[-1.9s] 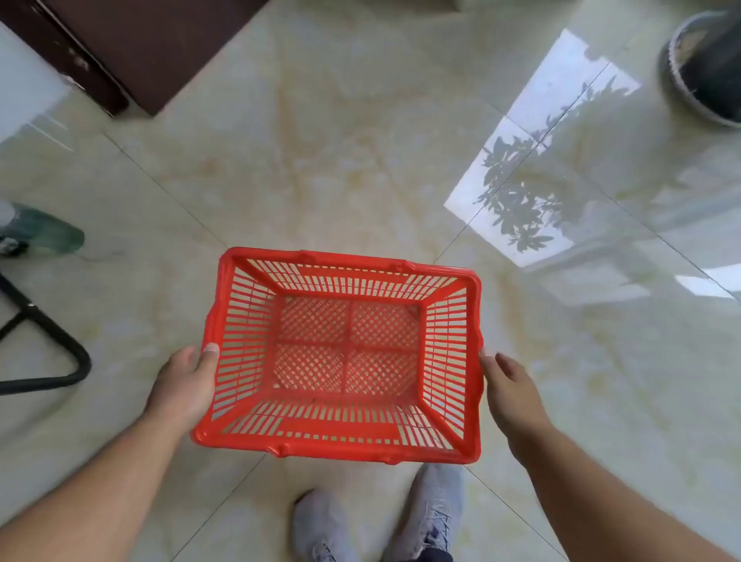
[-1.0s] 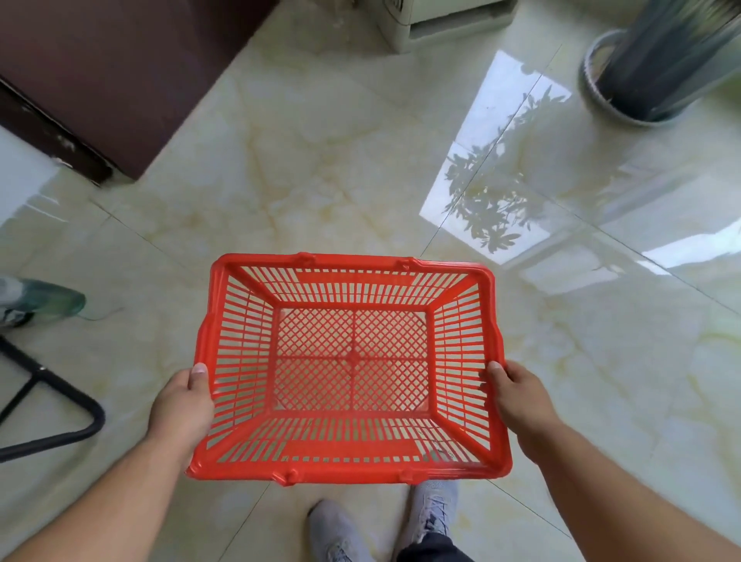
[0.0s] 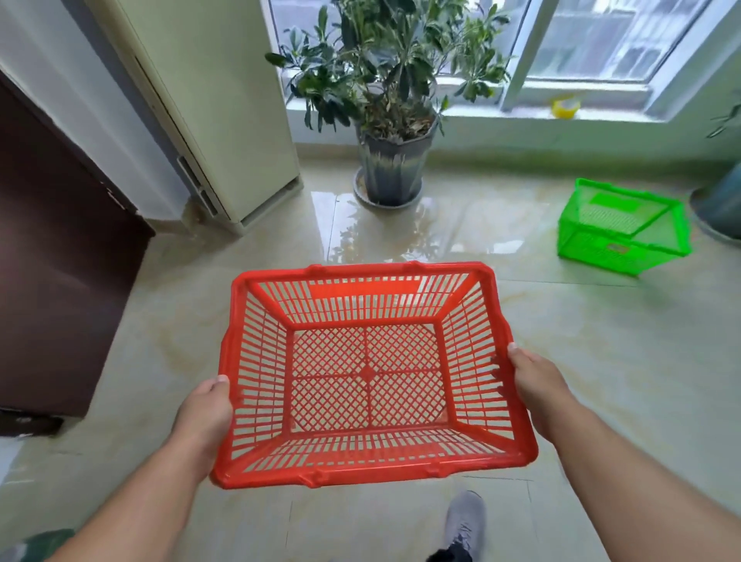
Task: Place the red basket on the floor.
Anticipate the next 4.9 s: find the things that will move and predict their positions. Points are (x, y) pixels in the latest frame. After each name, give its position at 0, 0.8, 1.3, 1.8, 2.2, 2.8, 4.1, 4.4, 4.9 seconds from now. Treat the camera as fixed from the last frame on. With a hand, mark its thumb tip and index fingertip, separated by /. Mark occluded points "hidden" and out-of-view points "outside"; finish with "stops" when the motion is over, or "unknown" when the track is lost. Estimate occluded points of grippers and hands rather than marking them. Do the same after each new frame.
red plastic basket: (368, 373) (515, 303) (527, 254) (538, 229) (559, 222) (559, 217) (521, 233) (515, 241) (502, 246)
left hand: (220, 377)/(237, 388) (403, 271)/(410, 289) (432, 221)/(442, 238) (452, 191)/(455, 212) (481, 190)/(486, 208) (490, 191)/(492, 208) (462, 220)/(460, 235) (462, 229)/(468, 238) (454, 233)/(458, 243)
right hand: (510, 343)/(491, 362) (676, 288)/(648, 299) (668, 244)/(647, 249) (667, 214)/(646, 223) (676, 202)/(657, 210) (662, 196)/(646, 202) (595, 216)/(584, 221) (581, 227)/(571, 231) (564, 234)/(556, 238)

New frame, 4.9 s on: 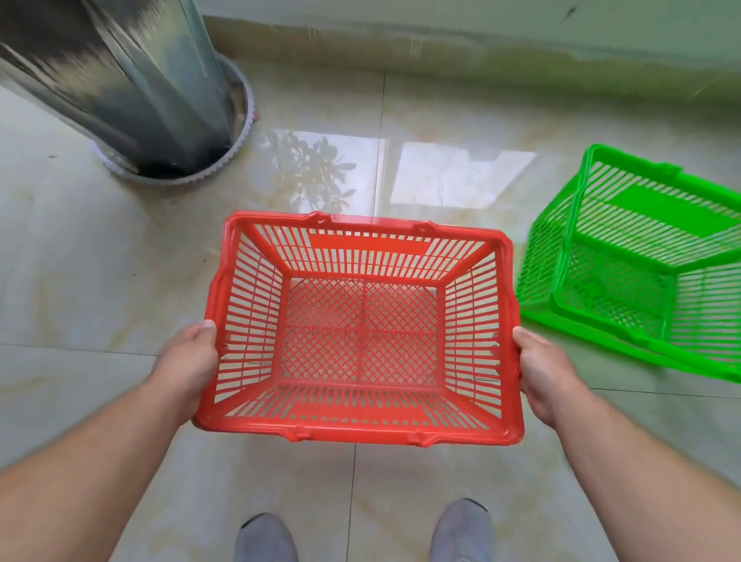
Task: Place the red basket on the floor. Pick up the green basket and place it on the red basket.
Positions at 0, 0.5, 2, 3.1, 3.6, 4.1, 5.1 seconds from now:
red plastic basket: (361, 330) (362, 316) (365, 303) stops
green plastic basket: (639, 276) (639, 276) (639, 276) (639, 276) (639, 276) (646, 279) outside
left hand: (204, 319)/(233, 333) (208, 299)/(231, 316) (650, 206)/(559, 214) (680, 209)/(626, 221) (597, 217)/(553, 222) (566, 227)/(562, 243) (661, 183)/(682, 186)
right hand: (511, 331)/(491, 331) (506, 314)/(485, 317) outside outside outside outside outside

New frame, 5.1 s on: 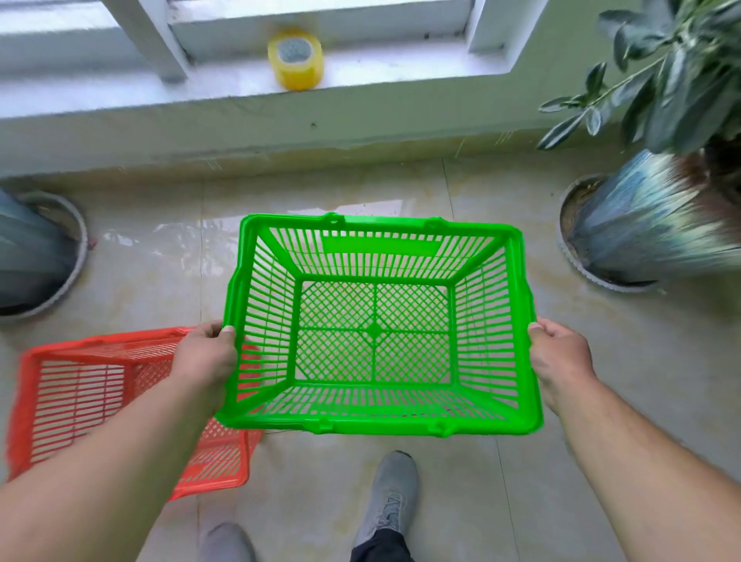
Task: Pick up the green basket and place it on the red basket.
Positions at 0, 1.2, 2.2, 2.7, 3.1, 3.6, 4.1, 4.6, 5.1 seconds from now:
green plastic basket: (375, 328) (107, 438) (49, 447) (75, 430) (105, 419) (132, 413) (153, 411) (167, 406) (173, 403)
left hand: (233, 329)/(244, 330) outside outside outside outside outside outside outside outside/(21, 448)
right hand: (530, 326)/(519, 314) (243, 408)/(235, 383) (139, 445)/(166, 420) (155, 425)/(176, 405) (182, 412)/(161, 410) (200, 404)/(181, 406) (216, 408)/(208, 403) (223, 415)/(233, 398) (220, 418)/(221, 410)

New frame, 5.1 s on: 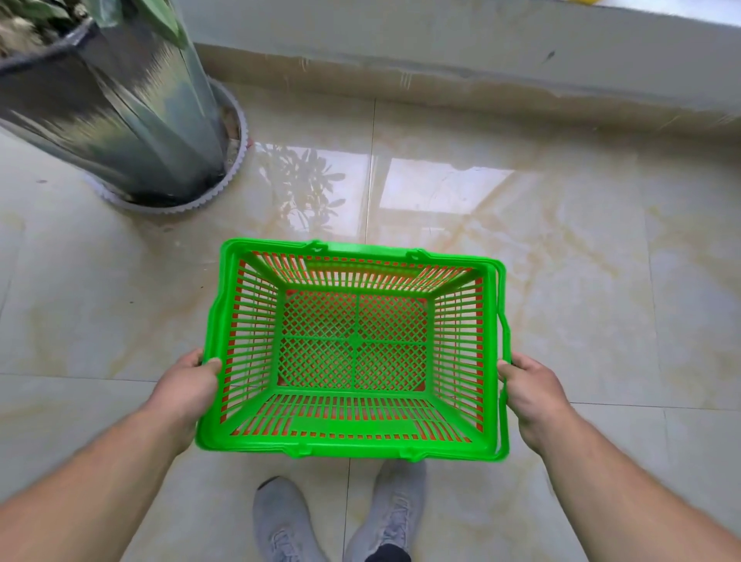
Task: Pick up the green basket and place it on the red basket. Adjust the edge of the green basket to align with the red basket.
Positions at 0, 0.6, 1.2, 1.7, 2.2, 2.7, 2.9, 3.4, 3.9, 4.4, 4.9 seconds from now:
left hand: (218, 365)/(235, 361) (206, 371)/(191, 358) (189, 344)/(178, 337) (167, 294)/(172, 295) (194, 273)/(206, 281) (218, 238)/(244, 269) (221, 237)/(246, 268) (225, 240)/(236, 265) (225, 239)/(240, 264) (225, 239)/(242, 267) (191, 273)/(206, 300)
right hand: (499, 369)/(486, 360) (479, 349)/(484, 337) (399, 289)/(406, 275) (325, 251)/(341, 245) (271, 228)/(292, 227) (245, 228)/(270, 226) (237, 229)/(266, 233) (235, 233)/(277, 255) (236, 234)/(277, 254) (235, 234)/(276, 257) (217, 251)/(250, 253)

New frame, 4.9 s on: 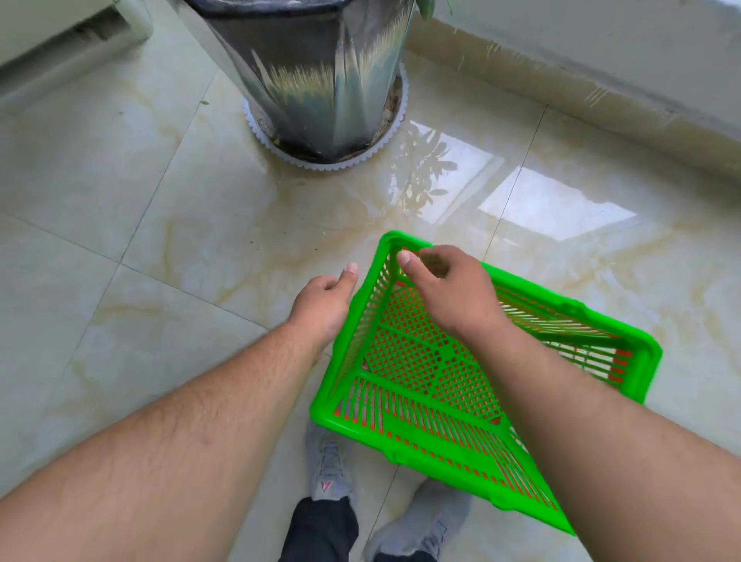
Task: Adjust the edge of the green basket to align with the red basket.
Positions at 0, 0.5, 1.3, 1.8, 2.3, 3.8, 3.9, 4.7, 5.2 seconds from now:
green plastic basket: (448, 359) (448, 359) (456, 367) (454, 367) (453, 369) (499, 413) (499, 413) (476, 379) (467, 369)
left hand: (356, 258)/(356, 286) (318, 375)/(318, 415) (322, 394)/(323, 410) (319, 399)/(326, 402) (320, 400)/(326, 405) (525, 555)/outside (541, 551)/outside (564, 522)/(559, 526) (561, 519)/(562, 525)
right hand: (400, 252)/(416, 255) (359, 421)/(353, 462) (322, 434)/(336, 430) (327, 427)/(328, 425) (328, 425)/(325, 422) outside (630, 561)/outside (593, 516)/(580, 500) (583, 510)/(566, 499)

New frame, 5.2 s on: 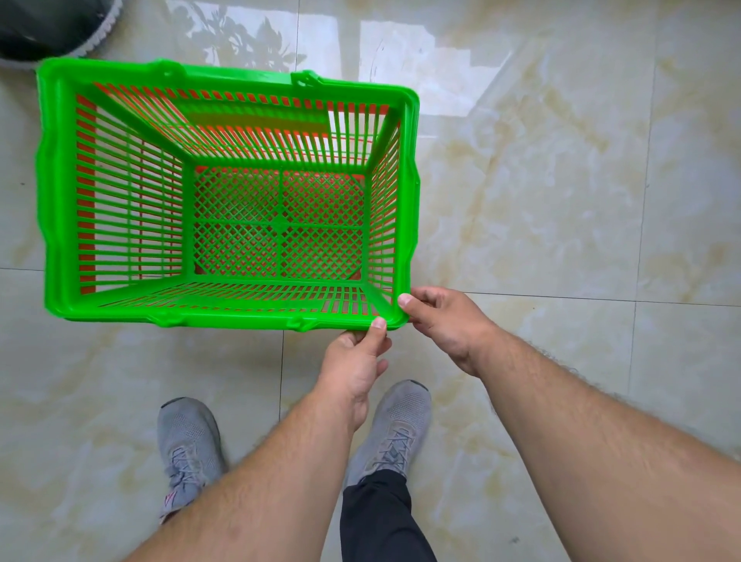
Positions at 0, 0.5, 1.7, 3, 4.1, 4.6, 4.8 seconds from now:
green plastic basket: (267, 217) (266, 220) (266, 220) (285, 204) (290, 208) (275, 197) (275, 197)
left hand: (381, 320)/(384, 325) (382, 319)/(385, 338) (309, 65)/(308, 101) (395, 74)/(356, 106) (395, 84)/(357, 110) (334, 36)/(303, 45) (253, 44)/(221, 59)
right hand: (401, 303)/(392, 302) (412, 291)/(418, 292) (447, 127)/(429, 184) (412, 105)/(392, 136) (406, 114)/(394, 141) (415, 115)/(416, 165) (422, 85)/(422, 170)

